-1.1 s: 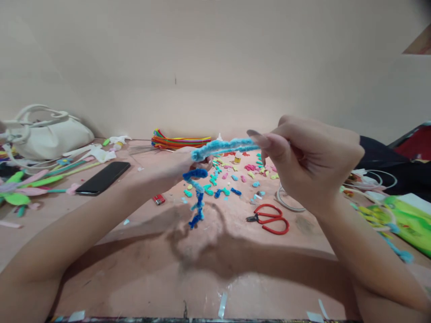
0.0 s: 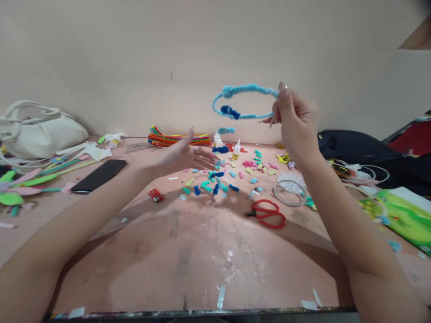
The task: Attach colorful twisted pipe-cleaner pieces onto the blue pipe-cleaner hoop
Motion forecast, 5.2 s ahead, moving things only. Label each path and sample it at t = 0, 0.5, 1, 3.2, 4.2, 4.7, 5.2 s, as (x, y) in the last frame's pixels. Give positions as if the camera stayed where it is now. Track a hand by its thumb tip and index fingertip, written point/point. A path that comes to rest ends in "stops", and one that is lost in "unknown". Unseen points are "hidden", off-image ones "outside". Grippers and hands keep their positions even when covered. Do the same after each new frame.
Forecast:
blue pipe-cleaner hoop with blue fish strand: (247, 102) (248, 95) (198, 97) (227, 224) stops
roll of tape: (290, 192) (290, 192) (290, 192) (263, 173) (271, 185) (275, 191) (275, 191)
left hand: (200, 123)/(213, 159) (201, 131)/(215, 171) (147, 84)/(175, 111) (213, 187)/(208, 174) (216, 151)/(210, 150) (215, 156)/(203, 157) (211, 151)/(201, 156)
right hand: (281, 84)/(275, 116) (286, 86)/(276, 113) (275, 102)/(246, 142) (256, 187)/(258, 186) (244, 161)/(246, 165) unknown

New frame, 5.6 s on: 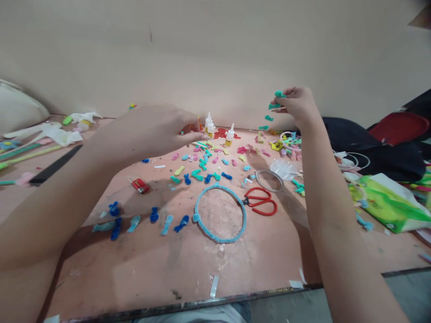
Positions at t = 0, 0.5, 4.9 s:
strand of green and yellow pipe-cleaner fish: (269, 118) (281, 102) (199, 234)
left hand: (206, 137)/(193, 141) (206, 140)/(194, 143) (186, 248)/(191, 238)
right hand: (270, 97)/(280, 95) (284, 76)/(295, 65) unknown

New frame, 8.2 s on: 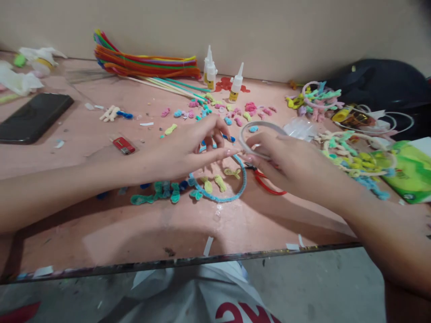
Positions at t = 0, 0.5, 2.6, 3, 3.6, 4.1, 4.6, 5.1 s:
strand of green and yellow pipe-cleaner fish: (192, 190) (192, 190) (192, 190) (192, 190) (192, 190) (192, 190) (213, 186) (223, 185)
roll of tape: (261, 141) (248, 152) (289, 150) stops
small piece of white tape: hidden hidden (241, 149) (232, 166) (229, 172) (227, 174) (228, 172) hidden
left hand: (233, 155)/(228, 145) (223, 159)/(207, 166) unknown
right hand: (248, 156)/(245, 152) (239, 166)/(229, 149) (243, 144)/(246, 163) (232, 163)/(244, 180) (232, 170)/(239, 185) (232, 172)/(236, 183) (232, 172)/(237, 182) (231, 172)/(239, 182)

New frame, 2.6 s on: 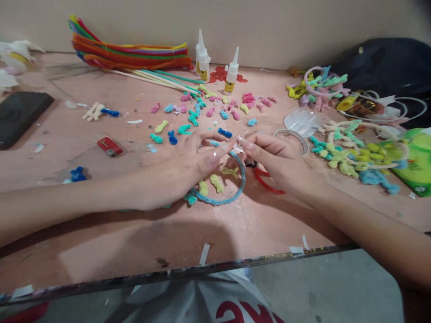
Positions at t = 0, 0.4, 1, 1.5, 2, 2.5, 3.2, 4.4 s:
strand of green and yellow pipe-cleaner fish: (201, 190) (201, 190) (201, 190) (201, 190) (209, 185) (219, 184) (155, 192) (213, 184)
small piece of white tape: (237, 146) (228, 164) (226, 171) (224, 173) (225, 171) hidden hidden (231, 161)
right hand: (238, 140)/(244, 161) (229, 161)/(242, 179) (229, 169)/(237, 185) (229, 171)/(234, 182) (229, 170)/(235, 181) (229, 170)/(237, 181) (231, 170)/(239, 181) (227, 168)/(233, 175)

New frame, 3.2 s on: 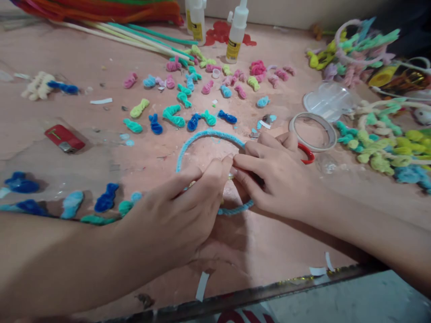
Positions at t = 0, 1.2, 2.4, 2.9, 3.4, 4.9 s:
strand of green and yellow pipe-cleaner fish: (128, 208) (212, 194) (212, 194) (231, 174) (227, 179) (227, 180)
small piece of white tape: hidden (238, 161) (236, 178) (226, 172) (224, 183) (225, 184)
left hand: (220, 220)/(222, 177) (237, 158)/(225, 180) (238, 175)/(229, 193) unknown
right hand: (235, 168)/(244, 181) (232, 173)/(240, 179) (236, 186)/(237, 203) (235, 178)/(235, 194) (227, 186)/(239, 202) (232, 185)/(241, 204)

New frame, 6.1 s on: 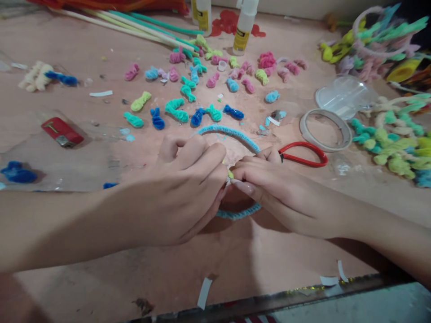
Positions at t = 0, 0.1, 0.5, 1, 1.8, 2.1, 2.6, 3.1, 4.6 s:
strand of green and yellow pipe-cleaner fish: (230, 175) (229, 173) (229, 172) (229, 171) (228, 171) (227, 170) (230, 175) (229, 177) (202, 196)
left hand: (222, 189)/(211, 178) (220, 188)/(208, 181) (219, 199)/(211, 185) (221, 196)/(200, 194) (221, 188)/(208, 201) (223, 191)/(209, 200) (227, 189)/(212, 201) (223, 189)/(212, 207) unknown
right hand: (236, 183)/(248, 202) (235, 183)/(247, 202) (233, 185)/(249, 207) (234, 184)/(247, 204) (232, 182)/(253, 204) (232, 183)/(252, 205) (234, 184)/(260, 204) (234, 185)/(256, 207) (239, 180)/(237, 203)

